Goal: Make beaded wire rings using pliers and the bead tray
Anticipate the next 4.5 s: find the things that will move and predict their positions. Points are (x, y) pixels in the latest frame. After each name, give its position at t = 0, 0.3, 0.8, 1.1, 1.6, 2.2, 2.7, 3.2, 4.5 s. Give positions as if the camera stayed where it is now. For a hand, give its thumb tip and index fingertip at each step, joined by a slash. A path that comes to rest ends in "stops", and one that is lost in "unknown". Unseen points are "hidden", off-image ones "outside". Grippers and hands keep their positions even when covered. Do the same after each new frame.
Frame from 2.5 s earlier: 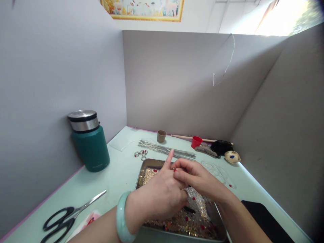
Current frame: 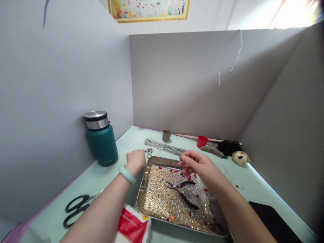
wire ring with red bead: hidden hidden hidden hidden (144, 153) (176, 157) stops
left hand: (145, 159)/(143, 156) (144, 161)/(142, 157) (143, 160)/(144, 160) (142, 157)/(144, 157) (145, 153)/(143, 151) (177, 158)/(176, 156) (176, 154)/(175, 159) stops
right hand: (181, 155)/(182, 161) (185, 154)/(186, 160) (216, 142)/(213, 147) (209, 163)/(211, 167) (204, 170)/(206, 172) (177, 160)/(176, 162) (177, 157)/(178, 162) (178, 157)/(178, 156) (178, 156)/(177, 157)

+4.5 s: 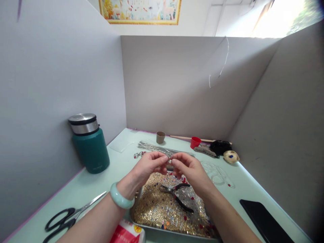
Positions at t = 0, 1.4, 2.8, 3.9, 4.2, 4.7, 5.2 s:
left hand: (170, 157)/(169, 160) (170, 158)/(169, 163) (171, 161)/(171, 162) (171, 161)/(170, 159) (170, 162)/(169, 159) (170, 161)/(169, 159) (172, 164)/(170, 161)

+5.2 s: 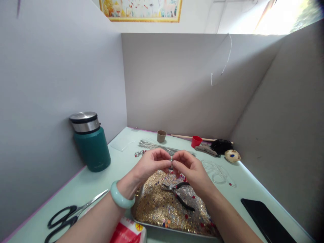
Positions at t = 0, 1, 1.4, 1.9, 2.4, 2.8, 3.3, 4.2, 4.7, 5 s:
wire ring with red bead: (172, 161) (171, 160) (170, 161) (170, 161) (170, 159) (170, 158) (170, 157) (166, 165) stops
left hand: (174, 163)/(171, 160) (172, 160)/(169, 158) (172, 157)/(168, 163) (170, 156)/(170, 163) (168, 156)/(170, 161) (164, 149)/(168, 153) (160, 143)/(174, 144) (149, 138)/(176, 145) (149, 138)/(176, 146) (176, 164)/(177, 168)
right hand: (172, 161)/(175, 161) (172, 161)/(173, 158) (172, 162)/(172, 161) (172, 160)/(173, 163) (170, 164)/(171, 156) (171, 162)/(169, 157) (171, 163)/(169, 160) (165, 170)/(166, 166) (164, 173)/(164, 166) (172, 168)/(170, 156)

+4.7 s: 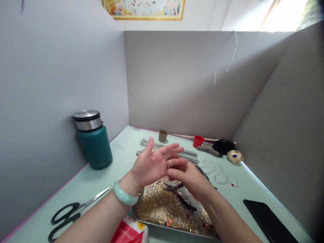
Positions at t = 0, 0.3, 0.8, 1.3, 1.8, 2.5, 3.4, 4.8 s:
wire ring with red bead: (168, 165) (170, 165) (173, 165) (175, 165) (178, 167) hidden hidden hidden
left hand: (151, 137)/(179, 145) (178, 163)/(179, 167) (186, 200)/(179, 195) (191, 203)/(183, 199) (193, 207)/(183, 203) (180, 166)/(179, 166) (149, 156)/(146, 158) (157, 153)/(161, 154)
right hand: (167, 172)/(167, 165) (175, 168)/(173, 156) (176, 167)/(170, 167) (177, 168)/(172, 164) (177, 171)/(175, 168) (178, 158)/(176, 160) (194, 157)/(195, 162) (187, 142)/(188, 146)

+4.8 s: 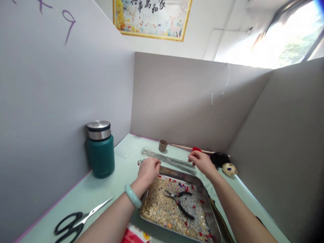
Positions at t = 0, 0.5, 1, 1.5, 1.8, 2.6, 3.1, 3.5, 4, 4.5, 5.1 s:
single silver wire strand: (175, 161) (170, 169) (178, 194) (179, 199) (165, 157) (176, 171) (179, 159) (180, 158) (174, 159) (171, 158) (172, 162)
left hand: (160, 164)/(163, 166) (172, 163)/(171, 167) (171, 161)/(169, 166) (171, 164)/(170, 168) (172, 165)/(171, 168) (177, 172)/(177, 175) (176, 174)/(177, 176) (176, 178)/(177, 180) (176, 166)/(175, 167) (174, 164)/(172, 166) (173, 164)/(174, 162)
right hand: (187, 155)/(187, 158) (171, 173)/(171, 179) (174, 176)/(171, 176) (174, 179)/(171, 179) (174, 178)/(172, 179) (173, 176)/(174, 181) (174, 179)/(173, 186) (174, 184)/(173, 192) (169, 193)/(170, 202) (165, 199)/(167, 207) (175, 181)/(178, 192)

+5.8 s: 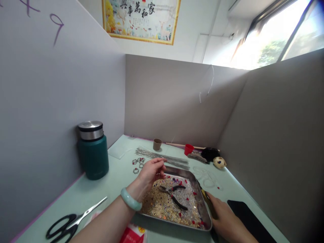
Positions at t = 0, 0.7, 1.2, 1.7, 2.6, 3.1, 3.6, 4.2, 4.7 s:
single silver wire strand: (165, 159) (166, 160) (169, 164) (168, 165) (168, 169) stops
large green and yellow pliers: (209, 201) (225, 200) (202, 197) (191, 188) (191, 194) (190, 193) (187, 192) (186, 189) (186, 188)
left hand: (166, 162)/(166, 161) (167, 162)/(168, 166) (172, 168)/(172, 173) (172, 171)/(174, 175) (174, 174)/(175, 179) (172, 175)/(174, 180) (172, 174)/(173, 179) (172, 173)/(169, 180) (171, 173)/(169, 182)
right hand: (206, 213)/(204, 192) (239, 224)/(224, 206) (210, 215)/(192, 197) (198, 209)/(179, 182) (199, 209)/(182, 189) (196, 209)/(180, 184) (186, 203)/(179, 190) (188, 201)/(179, 192) (192, 200)/(180, 184)

